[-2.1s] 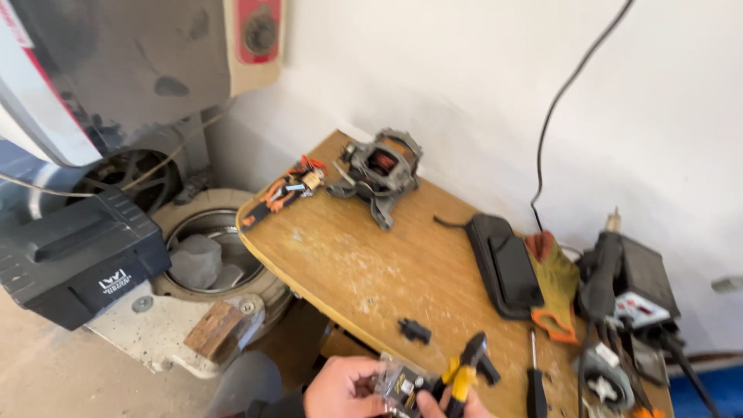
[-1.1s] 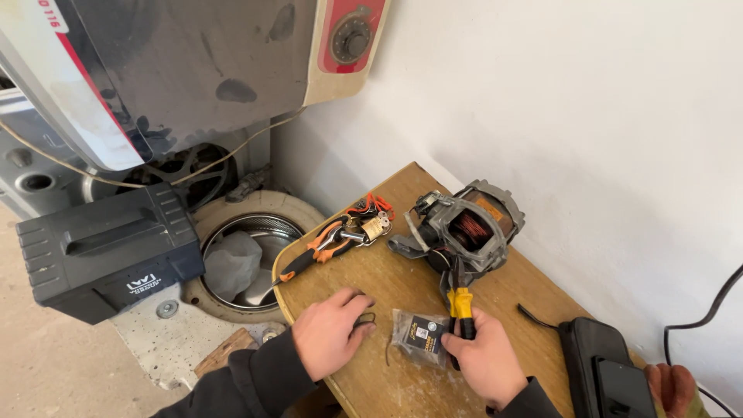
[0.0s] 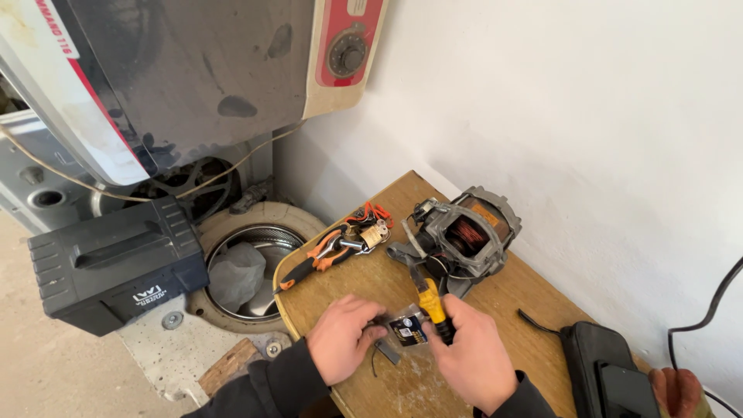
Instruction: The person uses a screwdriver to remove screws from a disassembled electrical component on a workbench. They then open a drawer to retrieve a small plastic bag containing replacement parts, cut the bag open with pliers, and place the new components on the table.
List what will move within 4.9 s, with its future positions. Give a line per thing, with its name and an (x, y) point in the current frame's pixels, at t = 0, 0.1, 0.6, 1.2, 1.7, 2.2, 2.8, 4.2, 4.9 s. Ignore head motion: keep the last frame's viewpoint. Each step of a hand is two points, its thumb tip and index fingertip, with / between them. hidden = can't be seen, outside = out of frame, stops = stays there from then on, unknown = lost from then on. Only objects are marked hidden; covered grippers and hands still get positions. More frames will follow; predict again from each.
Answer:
yellow and black cutting pliers: (431, 300) (432, 298) (437, 302) (460, 358) (468, 359) stops
small clear plastic bag with black label: (406, 330) (408, 330) (409, 330) (396, 325) (408, 324) (413, 319) (410, 315) (379, 289) (372, 286)
left hand: (383, 336)/(386, 316) (383, 339)/(384, 320) (396, 328)/(393, 320) (386, 310)/(390, 295) (392, 319)/(388, 310) (399, 316)/(391, 304) (401, 317)/(401, 297) (362, 311)/(370, 288) (432, 390)/(440, 371)
right hand: (425, 325)/(436, 316) (426, 323)/(438, 315) (427, 321)/(433, 312) (459, 383)/(474, 357) (418, 374)/(422, 356) (410, 346)/(409, 339) (415, 341)/(411, 312) (428, 374)/(433, 355) (455, 388)/(458, 361)

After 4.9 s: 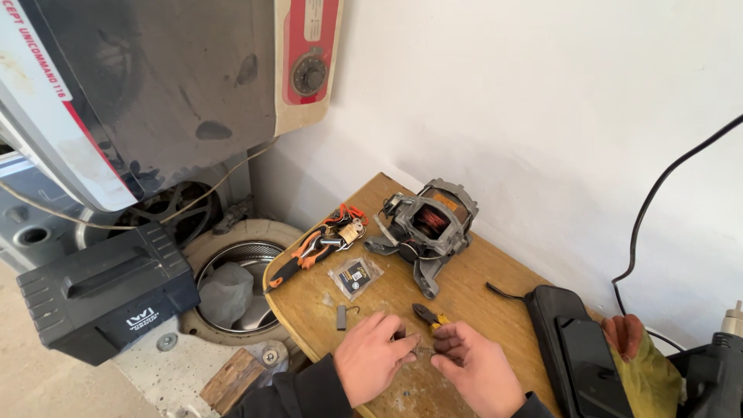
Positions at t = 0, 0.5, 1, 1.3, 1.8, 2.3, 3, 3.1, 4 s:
thin coil spring: (423, 351) (430, 366) (454, 405) outside outside outside outside outside hidden
left hand: (411, 360)/(416, 343) (412, 379)/(421, 360) outside/(446, 406) outside outside outside outside outside outside
right hand: (435, 361)/(436, 337) (447, 367)/(441, 359) (465, 409)/(462, 411) outside outside outside outside outside outside

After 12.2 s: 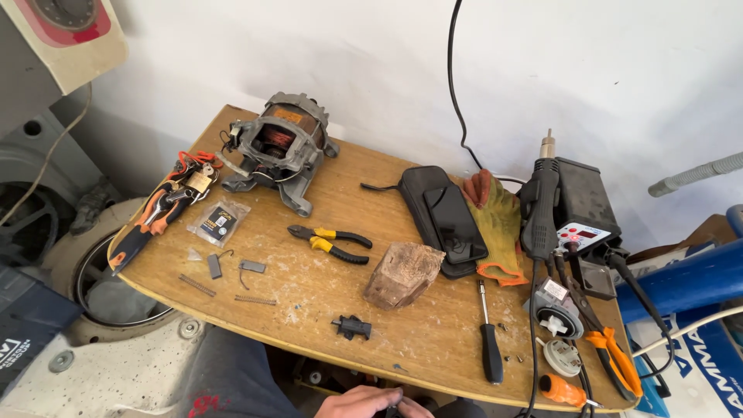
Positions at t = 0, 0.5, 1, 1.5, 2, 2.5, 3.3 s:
black plastic brush holder: (392, 411) (395, 409) (405, 405) (450, 362) (457, 363) (457, 365) (485, 391)
left hand: (378, 412)/(392, 395) (382, 411)/(392, 398) (397, 404)/(407, 387) (443, 380)/(451, 337) (445, 376)/(447, 341) (443, 376)/(452, 341) (447, 383)/(455, 337)

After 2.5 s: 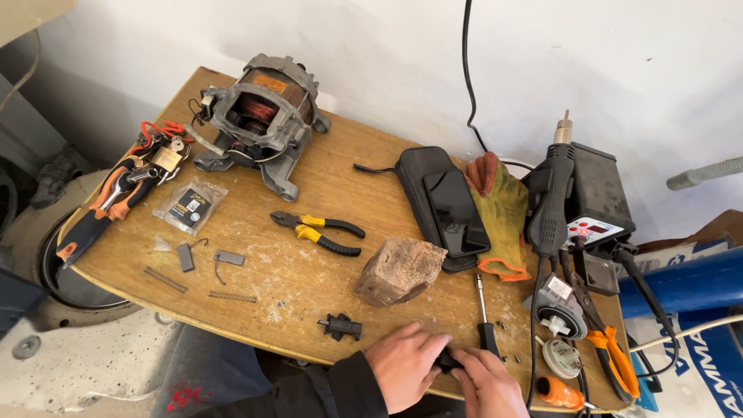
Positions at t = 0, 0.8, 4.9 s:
black plastic brush holder: (448, 359) (474, 381) (423, 387)
left hand: (433, 372)/(445, 336) (437, 382)/(448, 334) (416, 388)/(422, 372)
right hand: (457, 373)/(457, 351) (479, 395)/(485, 373) (432, 384)/(440, 369)

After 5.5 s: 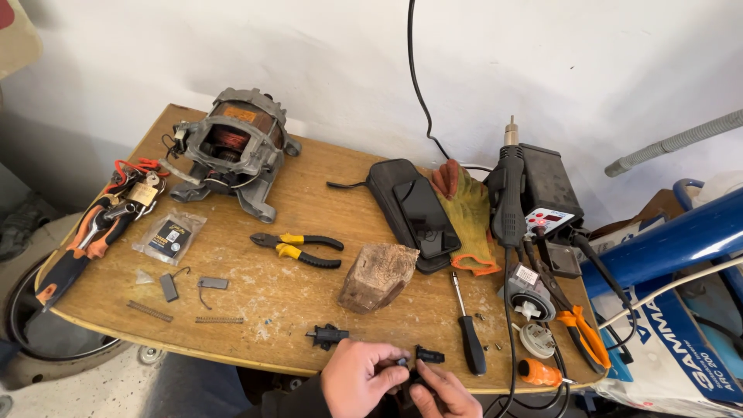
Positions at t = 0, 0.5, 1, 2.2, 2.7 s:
black plastic brush holder: (411, 381) (457, 360) (429, 354) (444, 352) (444, 352)
worn dark brush sleeve: (398, 363) (400, 366) (396, 362) (399, 395) (405, 402)
left hand: (402, 372)/(405, 360) (394, 364)/(397, 347) (389, 365)/(394, 351) (394, 392)/(410, 381) (391, 394)/(401, 382)
right hand: (414, 387)/(421, 363) (466, 354)/(462, 336) (426, 367)/(428, 341) (409, 404)/outside unknown

